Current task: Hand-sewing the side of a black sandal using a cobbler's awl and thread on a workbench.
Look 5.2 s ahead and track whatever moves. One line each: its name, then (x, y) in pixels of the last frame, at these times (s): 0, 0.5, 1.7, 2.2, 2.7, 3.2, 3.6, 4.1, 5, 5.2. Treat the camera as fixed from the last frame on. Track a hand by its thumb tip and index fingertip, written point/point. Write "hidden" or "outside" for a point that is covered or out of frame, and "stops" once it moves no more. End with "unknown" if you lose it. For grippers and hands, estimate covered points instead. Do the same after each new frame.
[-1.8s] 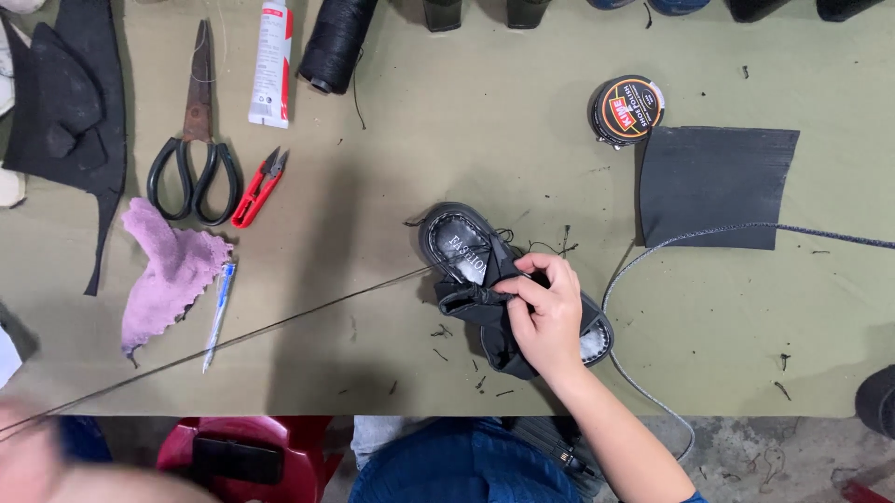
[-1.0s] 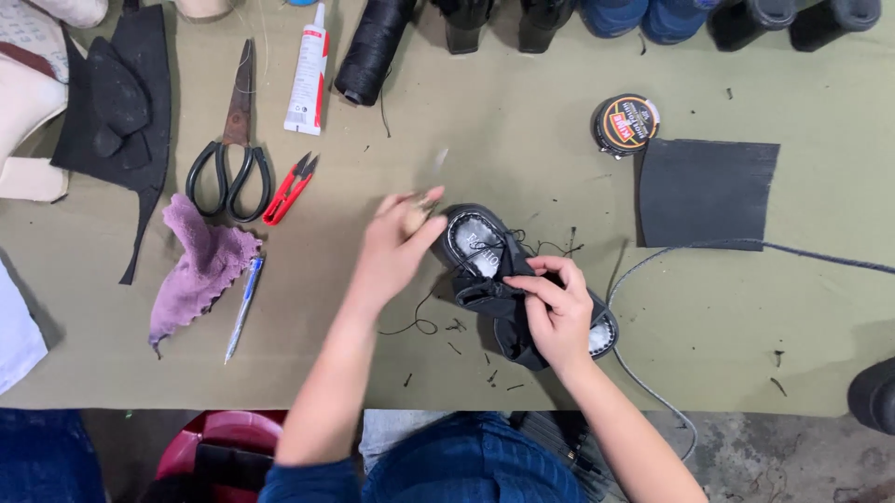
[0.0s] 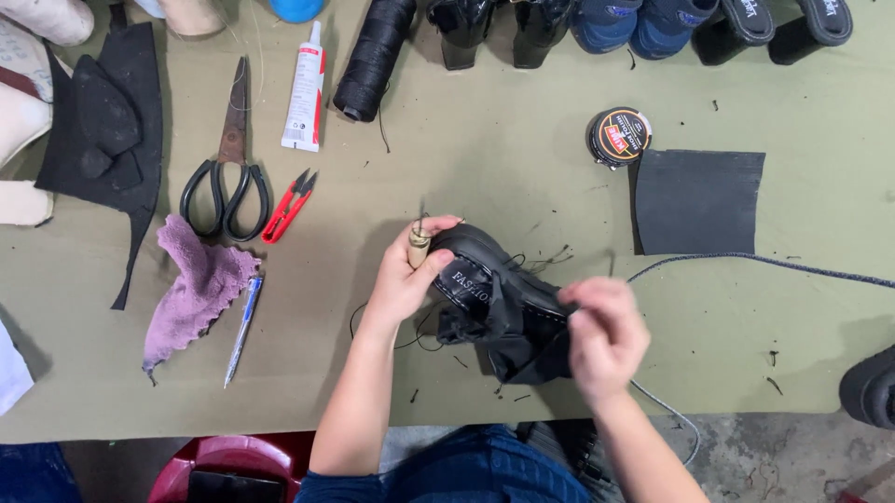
black sandal: (512, 307) (510, 325) (510, 324) (514, 324) (512, 325) (511, 331) (511, 331) (498, 322) (498, 325) (504, 316)
wooden-handled awl: (418, 243) (399, 255) (417, 251) (423, 268) (411, 264) (403, 270) (407, 269) (408, 268) (409, 270) (415, 265)
black sewing thread: (417, 333) (516, 293) (526, 295) (573, 292) (598, 293) (594, 298) (544, 314) (408, 345) (411, 345) (422, 340)
left hand: (453, 251)/(451, 220) (439, 265)/(452, 246) (463, 265)/(452, 231) (466, 289)/(462, 250) (459, 278)/(458, 251) (450, 287)/(454, 262) (453, 287)/(454, 263) (455, 298)/(458, 263) (457, 297)/(459, 258) (446, 273)/(434, 234)
right hand: (577, 311)/(576, 297) (529, 309)/(520, 301) (580, 286)/(578, 304) (705, 280)/(688, 288) (796, 323)/(750, 328) (783, 318)/(751, 329) (664, 374)/(640, 363) (504, 350)/(520, 274) (502, 351)/(530, 260) (505, 328)/(536, 263)

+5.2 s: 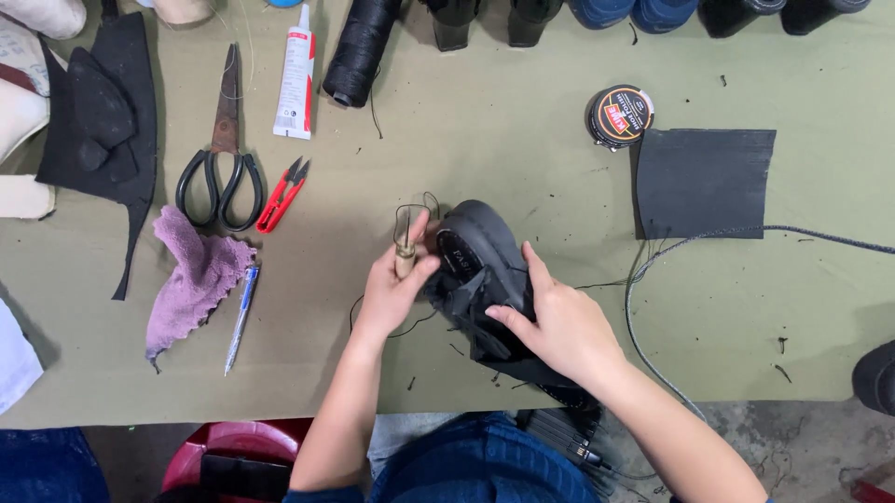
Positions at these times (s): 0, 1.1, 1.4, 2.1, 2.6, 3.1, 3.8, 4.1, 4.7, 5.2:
wooden-handled awl: (406, 251) (382, 202) (381, 205) (412, 216) (412, 214) (427, 262) (407, 226) (310, 201) stops
black sewing thread: (411, 327) (415, 191) (412, 185) (428, 192) (422, 196) (407, 218) (383, 230) (372, 235) (387, 188) (390, 188)
left hand: (437, 260)/(425, 220) (420, 208)/(428, 220) (423, 211)/(431, 221) (444, 206)/(447, 213) (447, 210)/(448, 223) (448, 259)/(452, 253) (434, 235)/(430, 226) (338, 197)/(317, 228) (333, 197)/(316, 231) (340, 196)/(333, 179)
right hand: (495, 314)/(529, 247) (517, 311)/(563, 324) (564, 325)/(582, 344) (480, 341)/(507, 248) (489, 335)/(513, 249) (496, 329)/(515, 265) (512, 333)/(532, 266) (509, 337)/(532, 277) (499, 335)/(514, 268) (499, 332)/(500, 275)

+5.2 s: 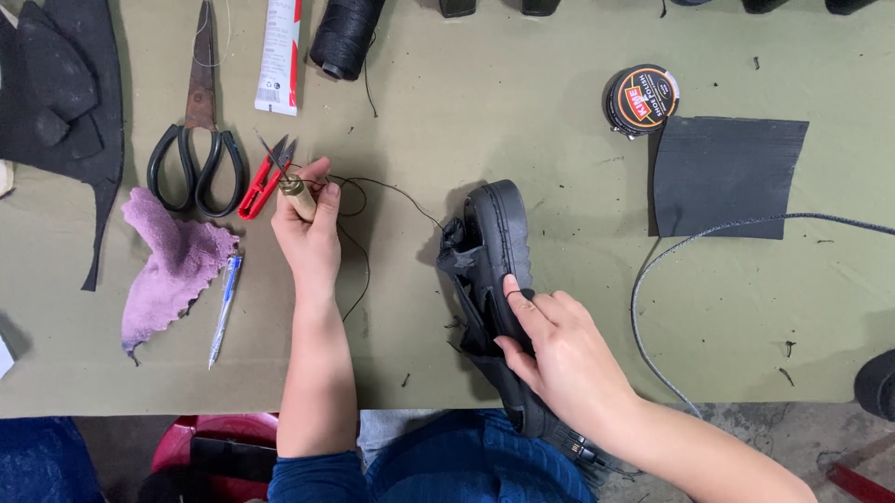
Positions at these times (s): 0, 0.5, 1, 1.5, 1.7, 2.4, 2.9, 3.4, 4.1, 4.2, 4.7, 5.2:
wooden-handled awl: (294, 190) (297, 189) (296, 190) (295, 191) (302, 189) (312, 192) (310, 192) (311, 193) (333, 195) stops
black sewing thread: (386, 184) (385, 185) (386, 185) (387, 184) (389, 184) (544, 298) (552, 284) (575, 232) (391, 188) stops
left hand: (331, 186)/(323, 167) (332, 187)/(329, 177) (334, 188)/(325, 165) (333, 186)/(324, 164) (339, 187)/(338, 182) (348, 189)/(347, 172) (344, 190)/(333, 218) (344, 188)/(341, 169) (362, 195)/(361, 174) stops
right hand: (502, 340)/(505, 280) (492, 343)/(498, 279) (491, 340)/(497, 281) (487, 338)/(493, 284) (484, 340)/(492, 286) (596, 342)/(569, 316) (632, 326)/(608, 302) (686, 248)/(694, 251) (512, 319)/(520, 321) (512, 320)/(519, 319) (517, 296)/(514, 296) (511, 307)/(508, 297)

